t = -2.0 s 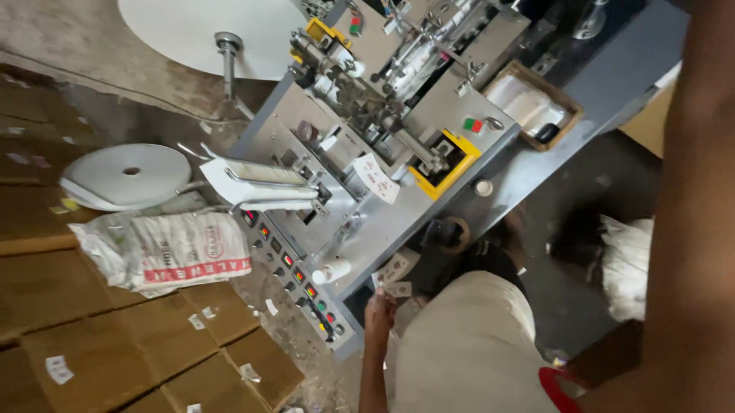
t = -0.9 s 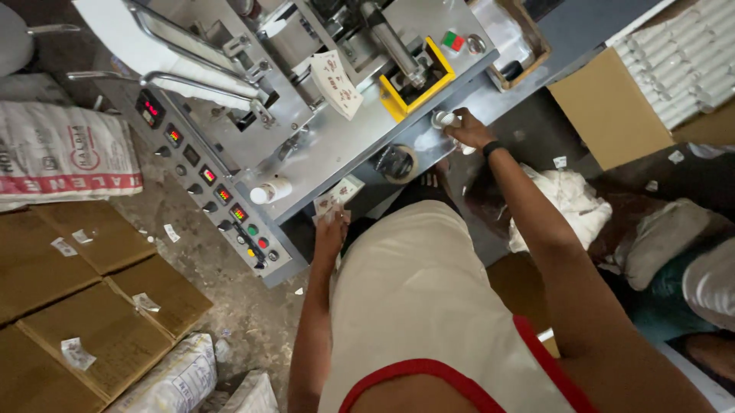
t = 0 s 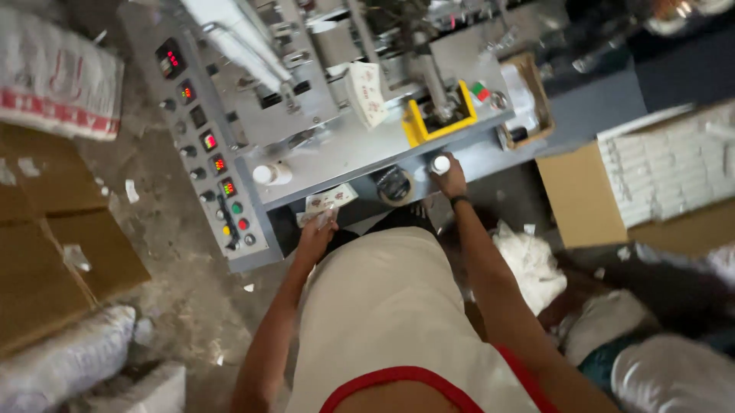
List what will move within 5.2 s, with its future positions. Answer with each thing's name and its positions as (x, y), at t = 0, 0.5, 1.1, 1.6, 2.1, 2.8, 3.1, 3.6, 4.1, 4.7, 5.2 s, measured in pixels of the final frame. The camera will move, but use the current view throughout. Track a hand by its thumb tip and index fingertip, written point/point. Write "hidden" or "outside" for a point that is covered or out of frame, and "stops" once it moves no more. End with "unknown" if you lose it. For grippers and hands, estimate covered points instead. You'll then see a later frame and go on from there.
tall stack of white paper cups: (440, 166) (376, 162) (291, 167) (285, 168) stops
short stack of white paper cups: hidden hidden hidden (306, 150) (305, 152) (353, 128) (354, 134) stops
clear plastic sleeves: (320, 216) (331, 213) (310, 221) (317, 217) (315, 217) (311, 196) (277, 192) (307, 222) (307, 217) (288, 200) (300, 208)
left hand: (331, 214)/(335, 227) (332, 212)/(338, 218) (310, 224)/(315, 223) (321, 218)/(316, 209) (315, 216)/(320, 215) (315, 199)/(315, 192) (268, 197)/(284, 180) (301, 218)/(303, 210) (307, 225)/(305, 225) (243, 213)/(245, 209) (288, 218)/(282, 222)
right hand: (429, 173)/(442, 152) (367, 183)/(366, 155) (287, 188)/(276, 159) (282, 182)/(271, 158) (284, 178)/(273, 157) (336, 152)/(334, 128) (296, 200)/(294, 170) (306, 218)/(303, 204) (299, 228)/(307, 197) (331, 187)/(336, 175) (318, 225)/(314, 222)

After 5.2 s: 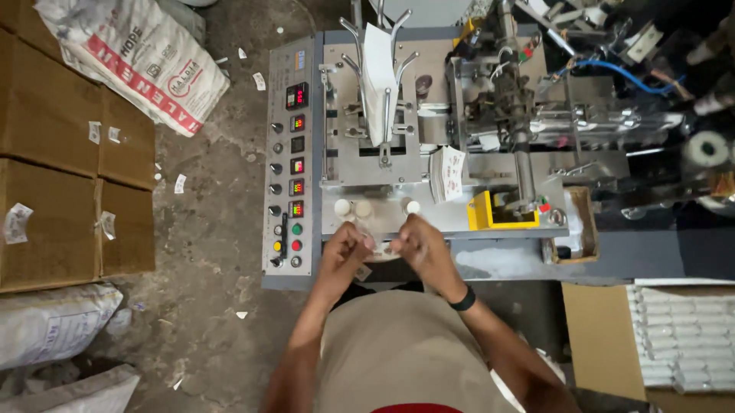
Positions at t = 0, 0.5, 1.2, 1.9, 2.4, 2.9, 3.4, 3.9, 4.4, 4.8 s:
tall stack of white paper cups: (363, 211) (363, 211) (363, 209) (362, 295) (385, 275) (539, 297) hidden hidden hidden hidden
clear plastic sleeves: (380, 235) (370, 238) (364, 208) (403, 259) (399, 235) (492, 270) (492, 224) (387, 106) (383, 114) (385, 107)
left hand: (363, 242)/(358, 243) (351, 231)/(350, 228) (360, 252)/(369, 226) (367, 261)/(358, 247) (389, 238)/(386, 218) (456, 263)/(459, 256) (450, 261)/(450, 251) (339, 259)/(339, 246) (300, 286)/(301, 276) (308, 284)/(305, 274)
right hand: (393, 253)/(392, 250) (395, 260)/(384, 248) (389, 210)/(371, 199) (380, 279)/(357, 277) (405, 237)/(401, 219) (520, 288)/(513, 267) (481, 222)/(475, 210) (373, 128)/(376, 113) (379, 127)/(375, 115) (384, 119)/(383, 107)

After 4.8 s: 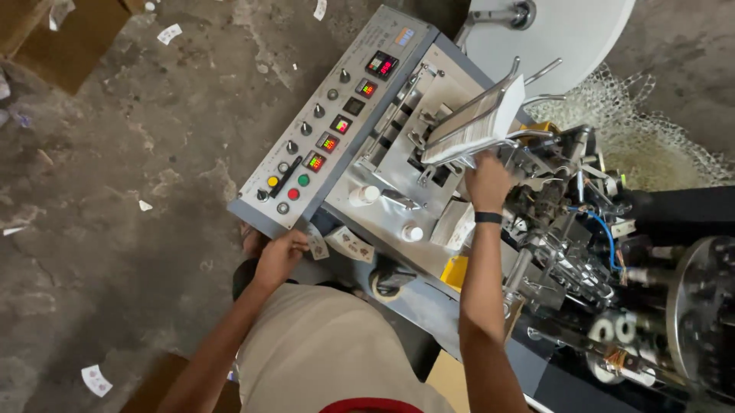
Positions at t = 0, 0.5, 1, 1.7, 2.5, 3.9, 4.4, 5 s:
clear plastic sleeves: (480, 161) (475, 156) (444, 231) (439, 252) (443, 257) (432, 252) (414, 273) (402, 272)
left hand: (297, 251)/(302, 241) (308, 251)/(316, 244) (341, 230)/(356, 208) (397, 237)/(427, 195) (414, 277)/(436, 209) (425, 316)/(435, 220) (416, 309)/(427, 213) (416, 301)/(420, 207)
right hand: (471, 169)/(478, 159) (473, 160)/(481, 142) (436, 222)/(444, 214) (432, 243)/(438, 231) (440, 245)/(444, 233) (438, 256)/(440, 233) (430, 262)/(429, 242) (421, 264)/(417, 241)

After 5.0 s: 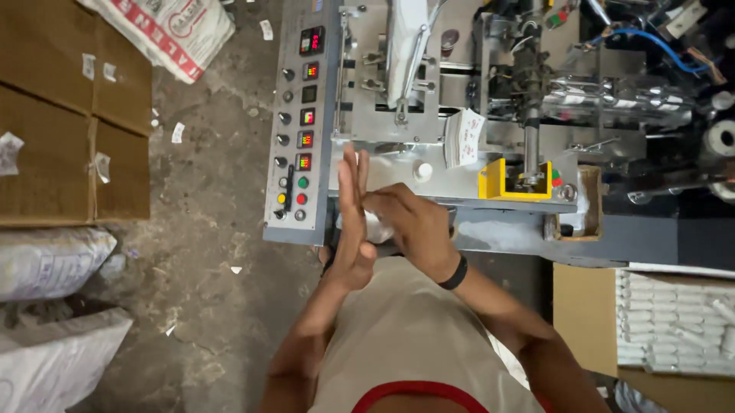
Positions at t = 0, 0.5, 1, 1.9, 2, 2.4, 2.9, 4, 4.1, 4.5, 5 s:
clear plastic sleeves: (378, 226) (381, 209) (375, 202) (372, 192) (366, 208) (358, 226) (392, 228) (414, 228) (424, 219) (499, 118) (513, 121)
left hand: (366, 253)/(340, 163) (381, 250)/(355, 167) (366, 242)/(342, 166) (368, 222)/(341, 151) (366, 217)/(339, 147) (329, 214)/(306, 171) (323, 210)/(300, 189) (327, 204)/(307, 184) stops
right hand: (395, 207)/(372, 191) (397, 205)/(373, 185) (387, 210)/(362, 190) (385, 196)/(362, 179) (384, 199)/(360, 181) (375, 223)/(355, 211) (382, 233)/(377, 226) (401, 231)/(397, 223) (411, 221)/(408, 214) (493, 122)/(498, 109) (506, 117)/(516, 117)

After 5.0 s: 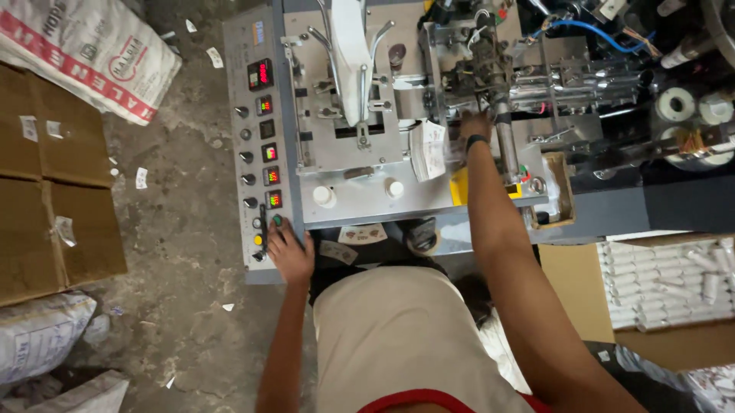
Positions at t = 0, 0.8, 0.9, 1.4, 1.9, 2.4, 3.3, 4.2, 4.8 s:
clear plastic sleeves: (469, 116) hidden hidden hidden hidden (450, 129) (452, 207) (423, 148) (420, 130)
curved white paper cup blanks: hidden hidden hidden hidden hidden hidden (321, 194) (269, 173) (297, 192)
left hand: (306, 232)/(282, 218) (304, 235)/(280, 221) (305, 236)/(280, 222) (308, 238)/(284, 225) (308, 234)/(283, 221) (305, 234)/(280, 220) (314, 177)/(327, 179) (262, 160)/(276, 166) (284, 171)/(305, 182)
right hand: (461, 114)/(471, 112) (456, 118)/(460, 113) (456, 118)/(459, 114) (447, 107)/(459, 106) (442, 105)/(454, 108) (468, 120)/(466, 127) (428, 166)/(422, 156) (405, 119)/(400, 116) (416, 114)/(415, 109)

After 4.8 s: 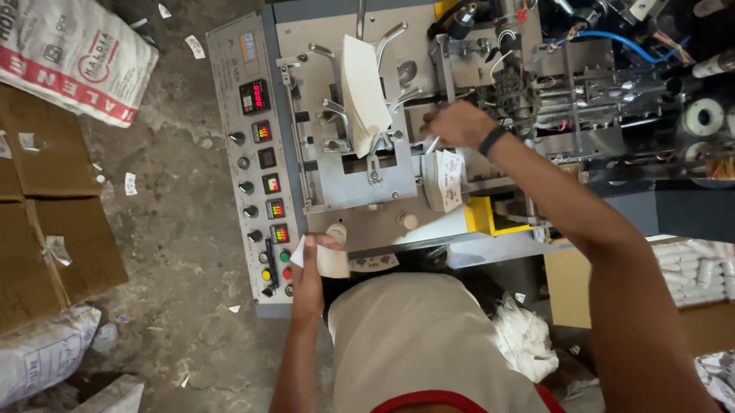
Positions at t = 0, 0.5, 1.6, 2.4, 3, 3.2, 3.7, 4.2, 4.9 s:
clear plastic sleeves: (446, 161) (418, 294) (445, 175) (443, 164) (404, 318) (451, 225) (445, 159) (438, 157) (440, 145)
curved white paper cup blanks: (323, 258) (379, 261) (354, 281) (355, 283) (372, 286) (364, 283) (360, 282) (361, 278) (359, 276)
left hand: (309, 239)/(329, 242) (367, 235)/(384, 228) (344, 255)/(354, 242) (342, 258)/(353, 242) (351, 251)/(381, 241) (364, 266)/(365, 234) (334, 257)/(363, 239) (340, 251)/(367, 243) (336, 249)/(362, 241)
right hand: (442, 144)/(440, 137) (419, 269)/(396, 254) (417, 140)/(416, 127) (421, 142)/(424, 123) (409, 307)/(394, 292) (420, 220)/(405, 203) (430, 132)/(430, 121) (419, 135)/(431, 128) (421, 117)/(418, 93)

